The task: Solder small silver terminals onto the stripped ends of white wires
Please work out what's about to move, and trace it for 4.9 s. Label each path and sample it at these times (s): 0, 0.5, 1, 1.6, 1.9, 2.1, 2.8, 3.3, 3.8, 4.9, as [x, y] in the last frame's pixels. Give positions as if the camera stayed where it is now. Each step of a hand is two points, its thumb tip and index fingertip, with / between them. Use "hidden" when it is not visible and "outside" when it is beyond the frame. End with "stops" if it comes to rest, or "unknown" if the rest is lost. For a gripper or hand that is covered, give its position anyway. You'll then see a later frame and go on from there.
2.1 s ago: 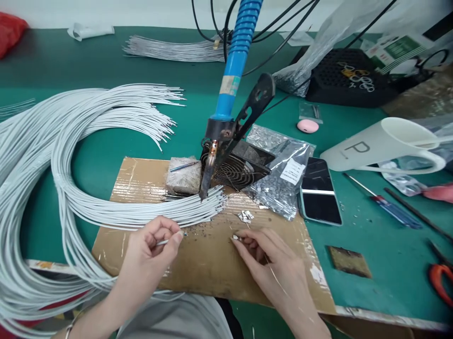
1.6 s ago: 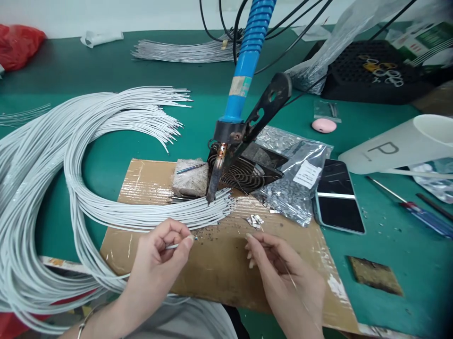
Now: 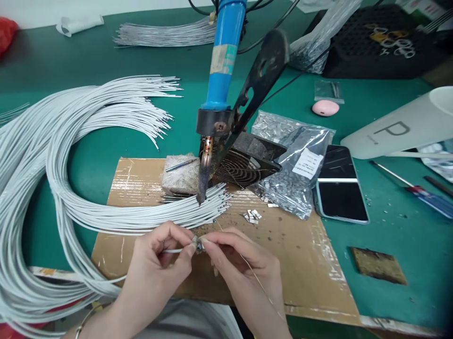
white wire: [172, 250] [175, 243] [175, 233] [177, 226] [177, 224] [177, 223] [176, 214] stops
small silver terminal: [199, 245] [205, 237] [204, 224] [206, 217] [203, 215] [203, 212] [202, 205] stops
thin solder wire: [253, 271] [254, 267] [229, 279] [249, 262] [248, 258] [249, 256] [248, 246] stops
left hand: [194, 245]/[191, 254] [196, 238]/[192, 245] [195, 227]/[191, 233] [198, 223]/[193, 227] [197, 219]/[193, 224] [197, 218]/[193, 223] [195, 209]/[192, 213] [195, 207]/[192, 212] stops
right hand: [204, 239]/[200, 244] [243, 237]/[230, 217] [209, 253]/[218, 276] [227, 232]/[230, 250] [222, 230]/[229, 249] [221, 227]/[229, 247] [217, 219]/[225, 236] stops

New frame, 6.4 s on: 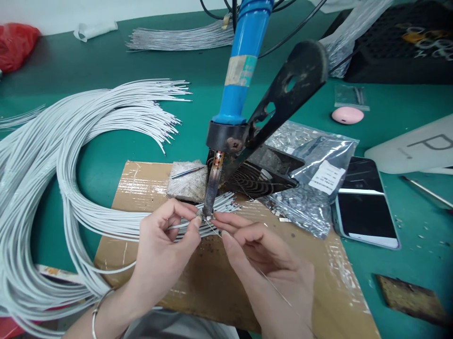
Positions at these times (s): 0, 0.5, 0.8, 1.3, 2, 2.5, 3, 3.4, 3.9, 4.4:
right hand: [223, 231]/[230, 252] [222, 230]/[229, 251] [222, 230]/[229, 250] [221, 229]/[227, 250] [221, 229]/[227, 249] [220, 230]/[227, 249] [219, 230]/[225, 247] [219, 229]/[223, 247] [219, 229]/[223, 245] [219, 229]/[223, 251]

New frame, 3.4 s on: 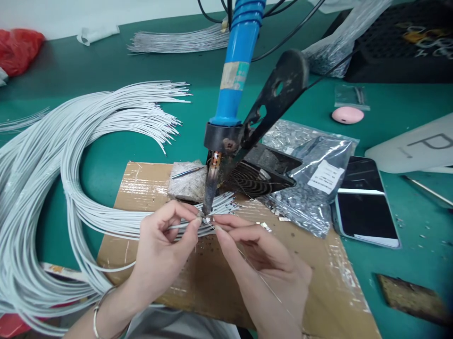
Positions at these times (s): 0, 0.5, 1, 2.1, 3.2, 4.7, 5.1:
white wire: [179, 225] [180, 226] [178, 231] [179, 228] [214, 311] stops
small silver terminal: [207, 219] [208, 219] [206, 220] [206, 219] [234, 306] stops
thin solder wire: [258, 272] [258, 273] [257, 272] [258, 273] [325, 297] [264, 296] [267, 299]
white wire: hidden hidden hidden hidden [198, 260] [185, 271] [188, 276]
small silver terminal: hidden hidden hidden hidden [268, 233] [212, 267] [219, 276]
left hand: [200, 219]/[198, 227] [202, 218]/[198, 227] [196, 218]/[196, 228] [199, 219]/[196, 227] [163, 262]/[170, 265] [213, 263]/[207, 283] [217, 268]/[210, 291]
right hand: [219, 227]/[222, 245] [219, 227]/[222, 243] [218, 227]/[223, 248] [218, 228]/[223, 247] [276, 238]/[270, 237] [215, 266]/[210, 263] [222, 274]/[215, 276]

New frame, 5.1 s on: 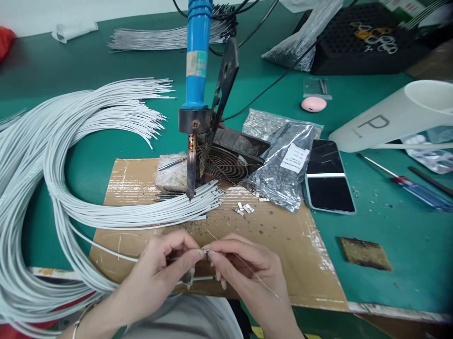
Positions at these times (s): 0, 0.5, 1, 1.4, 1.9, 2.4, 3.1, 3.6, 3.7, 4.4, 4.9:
thin solder wire: [246, 265] [248, 257] [252, 261] [252, 257] [236, 266] [245, 267] [248, 262] [240, 278] [241, 269] [251, 258] [251, 260]
white wire: [178, 257] [200, 249] [199, 246] [202, 250] [180, 258] [178, 250] [176, 245] stops
small silver terminal: [205, 252] [211, 249] [209, 248] [212, 252] [204, 239] [204, 240] [203, 239] [202, 235] [200, 234] [203, 238] [203, 238]
left hand: [204, 247]/[199, 268] [194, 249]/[207, 259] [192, 248]/[203, 253] [194, 253]/[206, 259] [196, 243]/[201, 253] [198, 238]/[198, 248] [198, 233]/[196, 244] [199, 232]/[193, 240] [198, 231]/[193, 239] [197, 233]/[193, 244] [198, 233]/[193, 244]
right hand: [207, 250]/[202, 253] [210, 243]/[210, 253] [210, 245]/[208, 247] [213, 246]/[212, 253] [207, 246]/[205, 250] [208, 245]/[204, 242] [207, 242]/[203, 237] [217, 247]/[205, 238] [222, 244]/[212, 237] [207, 232]/[203, 232] [208, 233]/[202, 231]

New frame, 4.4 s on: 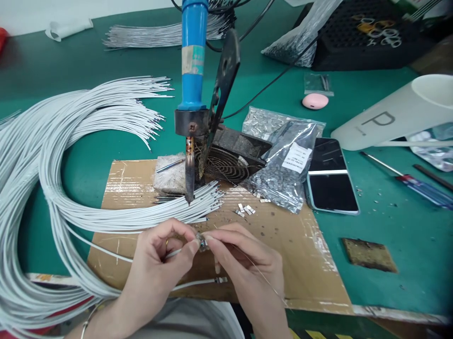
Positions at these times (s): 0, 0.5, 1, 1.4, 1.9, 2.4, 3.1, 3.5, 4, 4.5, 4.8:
thin solder wire: [253, 265] [253, 267] [234, 249] [241, 258] [238, 248] stops
white wire: [174, 252] [174, 251] [172, 239] [169, 226] [167, 219] stops
small silver terminal: [202, 243] [203, 243] [202, 228] [197, 214] [194, 207] stops
left hand: [197, 238]/[193, 249] [197, 238]/[193, 249] [197, 228]/[189, 235] [192, 215]/[184, 223] [189, 208]/[183, 214] stops
right hand: [207, 237]/[203, 237] [207, 238]/[202, 235] [240, 231]/[223, 218] [217, 224]/[218, 240] [210, 215]/[214, 233] [209, 212]/[214, 228] [208, 212]/[213, 228] stops

